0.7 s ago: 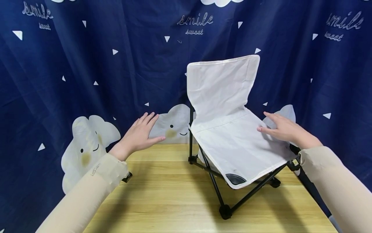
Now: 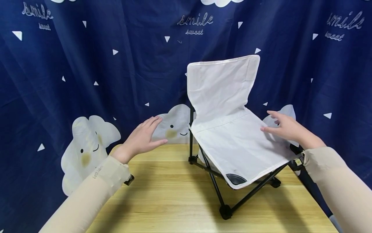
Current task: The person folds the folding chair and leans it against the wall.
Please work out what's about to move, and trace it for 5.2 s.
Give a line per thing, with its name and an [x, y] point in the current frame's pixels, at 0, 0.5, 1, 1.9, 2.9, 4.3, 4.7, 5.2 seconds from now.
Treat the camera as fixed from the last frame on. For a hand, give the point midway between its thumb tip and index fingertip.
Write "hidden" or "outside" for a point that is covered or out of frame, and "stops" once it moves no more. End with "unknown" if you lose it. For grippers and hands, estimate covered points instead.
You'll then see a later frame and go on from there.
left hand: [163, 130] [166, 132] [170, 135] [177, 141] [187, 147] [201, 157] [207, 160] [216, 165]
right hand: [265, 120] [268, 121] [270, 123] [276, 126] [283, 135] [289, 144] [290, 145] [291, 146]

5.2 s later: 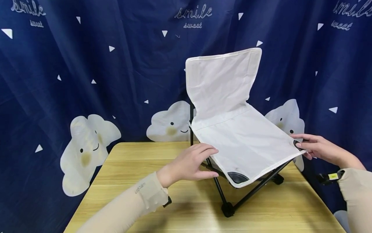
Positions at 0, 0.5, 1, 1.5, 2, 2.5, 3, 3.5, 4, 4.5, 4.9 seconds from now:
left hand: [217, 164] [224, 173] [230, 180] [235, 182] [239, 183] [238, 185] [238, 185] [239, 182] [239, 178] [237, 173] [236, 170]

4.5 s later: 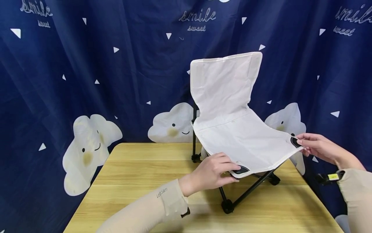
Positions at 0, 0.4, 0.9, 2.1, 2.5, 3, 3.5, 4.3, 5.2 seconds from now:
white folding chair with black frame: [236, 131] [236, 130] [235, 130] [233, 128] [232, 127] [230, 127] [229, 125] [227, 125] [226, 124]
left hand: [239, 175] [238, 173] [236, 168] [233, 157] [231, 155] [229, 151] [228, 147] [225, 143] [222, 139]
right hand: [298, 143] [296, 142] [293, 140] [285, 134] [283, 133] [279, 130] [275, 128] [271, 126] [266, 124]

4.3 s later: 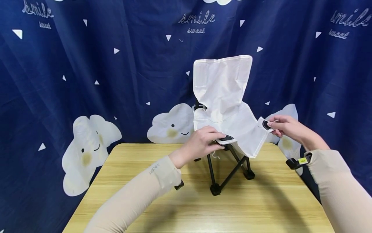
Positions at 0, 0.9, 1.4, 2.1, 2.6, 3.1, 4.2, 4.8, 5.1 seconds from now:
left hand: [224, 143] [221, 139] [220, 135] [218, 132] [217, 129] [215, 128] [216, 134] stops
right hand: [268, 126] [264, 124] [260, 122] [255, 120] [251, 119] [249, 118] [258, 125] stops

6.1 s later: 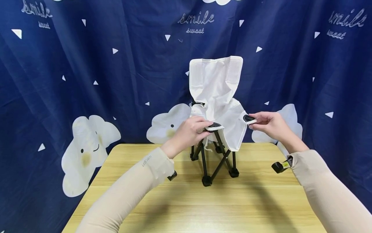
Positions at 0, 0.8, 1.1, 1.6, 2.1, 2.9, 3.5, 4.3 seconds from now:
white folding chair with black frame: [217, 120] [216, 120] [215, 119] [214, 119] [212, 119] [211, 118] stops
left hand: [211, 129] [210, 125] [209, 123] [208, 122] [207, 121] [207, 119] stops
right hand: [250, 122] [245, 119] [242, 119] [238, 119] [232, 118] [227, 117] [223, 117] [221, 116]

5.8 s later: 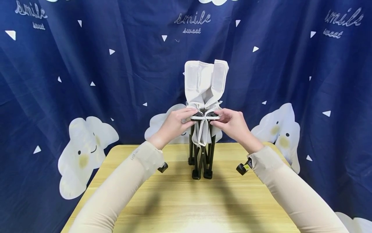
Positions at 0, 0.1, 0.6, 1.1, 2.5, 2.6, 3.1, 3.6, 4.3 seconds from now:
left hand: [196, 117] [196, 117] [192, 116] [184, 122] [186, 147] [187, 149] [188, 156] [189, 162] [192, 168]
right hand: [212, 118] [212, 118] [214, 117] [219, 124] [214, 149] [213, 150] [212, 157] [210, 164] [209, 171]

